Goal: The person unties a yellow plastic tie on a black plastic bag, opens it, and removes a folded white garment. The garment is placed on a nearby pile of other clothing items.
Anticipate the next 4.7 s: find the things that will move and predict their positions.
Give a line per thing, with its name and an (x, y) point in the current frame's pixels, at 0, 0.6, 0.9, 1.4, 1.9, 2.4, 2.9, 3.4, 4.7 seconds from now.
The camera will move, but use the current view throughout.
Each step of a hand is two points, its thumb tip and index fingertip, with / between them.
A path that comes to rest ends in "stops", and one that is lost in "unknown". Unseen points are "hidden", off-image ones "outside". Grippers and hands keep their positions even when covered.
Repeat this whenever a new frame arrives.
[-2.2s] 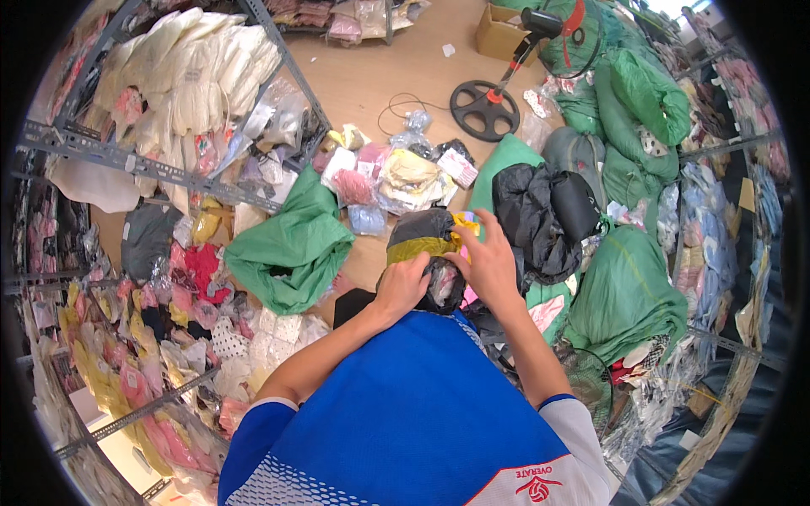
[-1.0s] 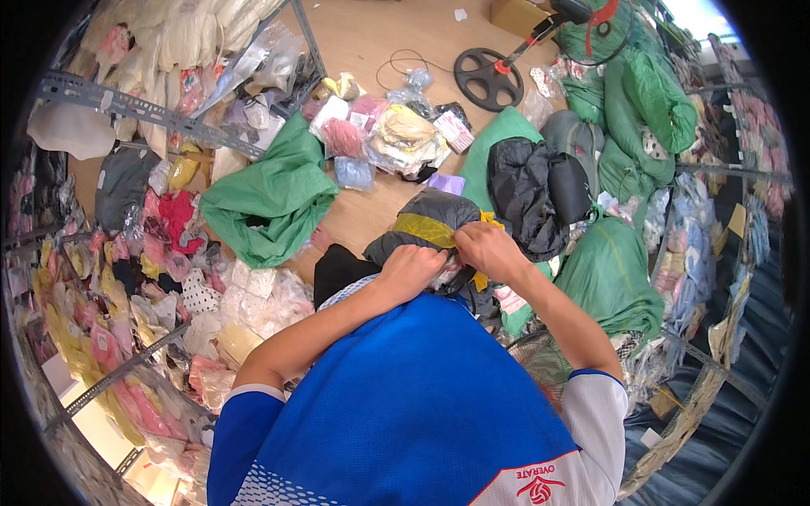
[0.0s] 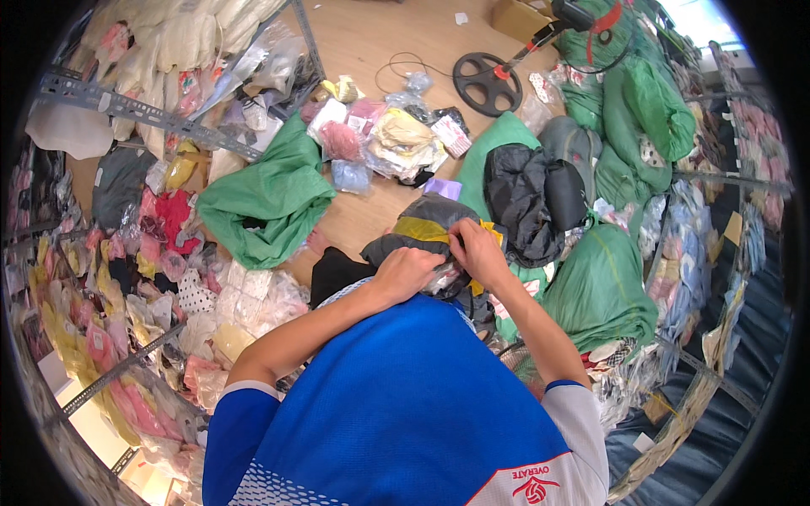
black plastic bag with yellow tape: (427, 233) (428, 226) (425, 224) (422, 221) (429, 209) (423, 208) (409, 206) (414, 215) (418, 226)
left hand: (432, 274)/(442, 261) (432, 263)/(436, 249) (423, 256)/(426, 243) (412, 237)/(407, 229) (433, 227)/(424, 228) (436, 227)/(420, 239) (404, 195)/(395, 219) (411, 223)/(399, 224) (432, 266)/(424, 260)
right hand: (453, 239)/(457, 234) (444, 228)/(451, 226) (447, 216)/(451, 215) (440, 223)/(444, 215) (452, 199)/(458, 199) (470, 181)/(471, 186) (424, 201)/(427, 181) (425, 214)/(433, 207) (420, 241)/(424, 230)

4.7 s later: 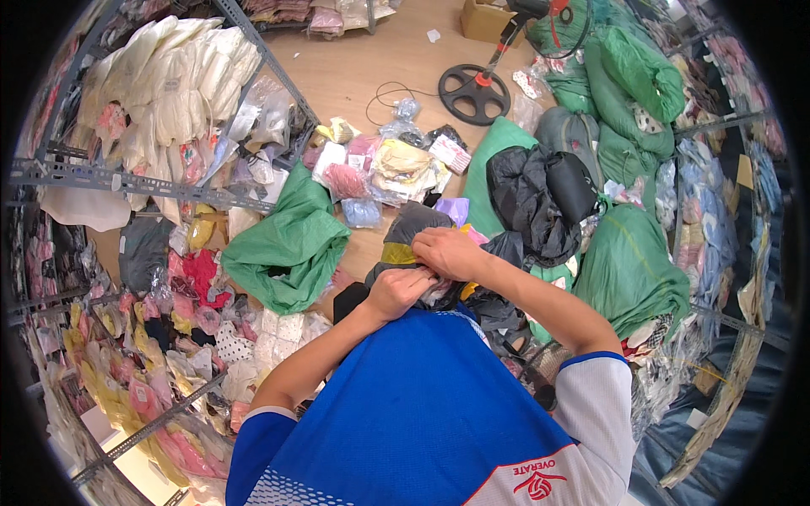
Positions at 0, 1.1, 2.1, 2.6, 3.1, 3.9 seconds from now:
right hand: (421, 264)/(423, 254) (422, 238)/(428, 236) (414, 239)/(423, 238) (414, 223)/(418, 222) (405, 238)/(413, 234) (431, 257)/(440, 250)

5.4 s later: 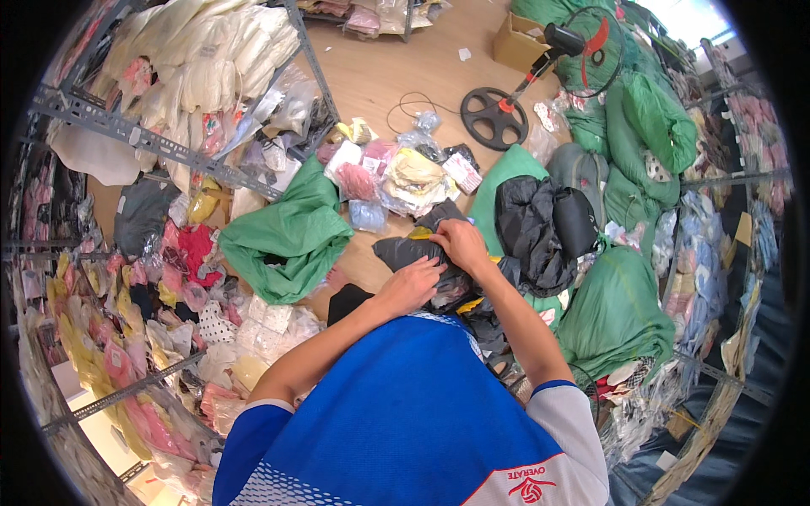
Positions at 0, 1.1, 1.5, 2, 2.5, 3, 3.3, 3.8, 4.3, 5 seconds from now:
black plastic bag with yellow tape: (425, 253) (420, 262) (419, 262) (421, 263) (420, 265) (419, 268) (423, 266) (394, 267) (376, 257) (402, 243)
left hand: (435, 288)/(435, 278) (436, 286)/(426, 282) (437, 289)/(427, 284) (436, 291)/(425, 286) (433, 296)/(422, 290) (427, 291)/(416, 288) (421, 278)/(409, 278) (383, 255)/(378, 255) (342, 209)/(339, 215) (390, 248)/(402, 206)
right hand: (434, 239)/(444, 237) (426, 231)/(431, 227) (426, 226)/(440, 231) (431, 217)/(433, 223) (421, 230)/(431, 230) (415, 221)/(424, 228) (429, 237)/(442, 238) (418, 275)/(413, 259) (410, 285)/(412, 245) (426, 281)/(451, 259)

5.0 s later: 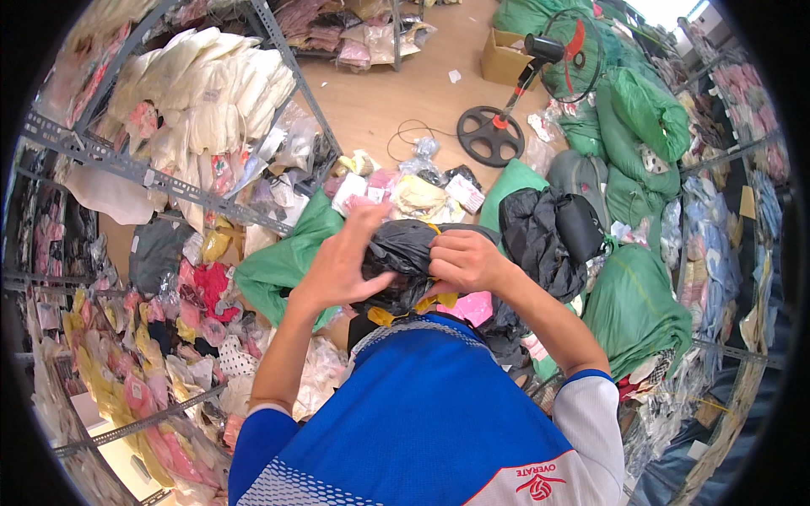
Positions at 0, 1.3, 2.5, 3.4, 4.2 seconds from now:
black plastic bag with yellow tape: (401, 263) (384, 265) (416, 256) (409, 254) (399, 273)
left hand: (391, 268)/(396, 229) (373, 267)/(377, 267) (380, 260)/(370, 255) (400, 275)/(404, 283) (393, 270)/(392, 279)
right hand: (429, 296)/(448, 272) (415, 266)/(429, 232) (399, 230)/(418, 235) (435, 197)/(444, 216) (411, 294)/(410, 269)

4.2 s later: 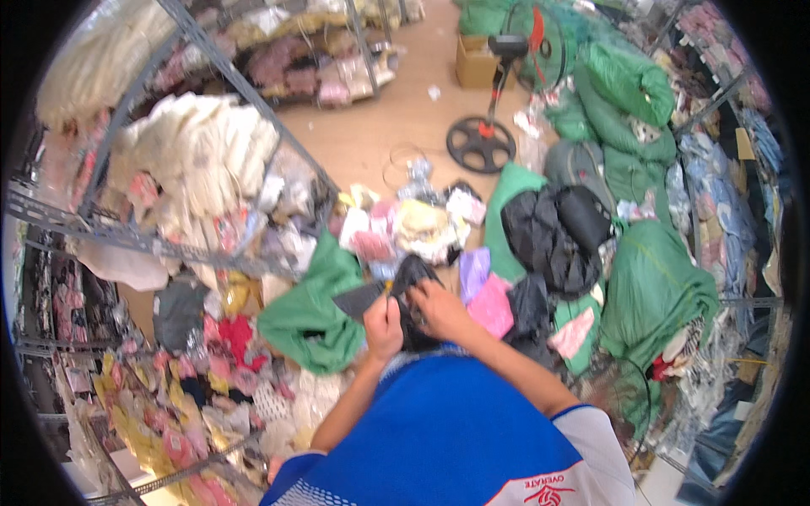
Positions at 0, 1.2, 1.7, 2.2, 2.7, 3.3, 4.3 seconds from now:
black plastic bag with yellow tape: (402, 301) (389, 286) (397, 303) (397, 291) (367, 272) (382, 257) (379, 259)
left hand: (394, 300)/(396, 308) (321, 270)/(340, 262) (326, 274)/(345, 274) (339, 287)/(371, 281) (329, 268)/(353, 243) (333, 278)/(358, 257) (324, 292)/(335, 283)
right hand: (419, 318)/(414, 295) (416, 296)/(410, 278) (403, 330)/(404, 323) (430, 275)/(439, 274) (420, 329)/(410, 296) (432, 297)/(445, 290) (455, 270)/(453, 249)

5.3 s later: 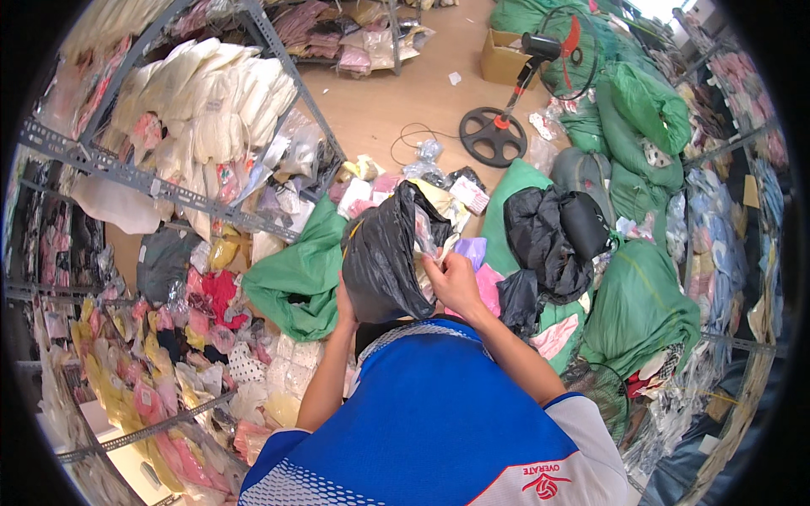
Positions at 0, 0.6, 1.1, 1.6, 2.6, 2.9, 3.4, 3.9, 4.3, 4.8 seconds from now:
black plastic bag with yellow tape: (390, 256) (399, 251) (391, 250) (403, 262) (404, 259) (408, 253) (401, 243) (407, 247) (391, 268) (373, 283)
left hand: (339, 270)/(361, 265) (352, 249)/(343, 247) (353, 236)/(351, 234) (348, 246)/(352, 244) (342, 278)/(334, 285) (327, 276)/(319, 282) (308, 241)/(317, 252) (325, 227)/(343, 227) (324, 208)/(336, 222) (369, 208)/(359, 214)
right hand: (425, 258)/(429, 267) (458, 252)/(447, 249) (438, 260)/(439, 258) (445, 245)/(450, 248) (438, 248)/(460, 249) (482, 228)/(491, 233) (477, 213)/(456, 229) (449, 289)/(435, 283) (439, 292)/(432, 268) (405, 291)/(392, 264)

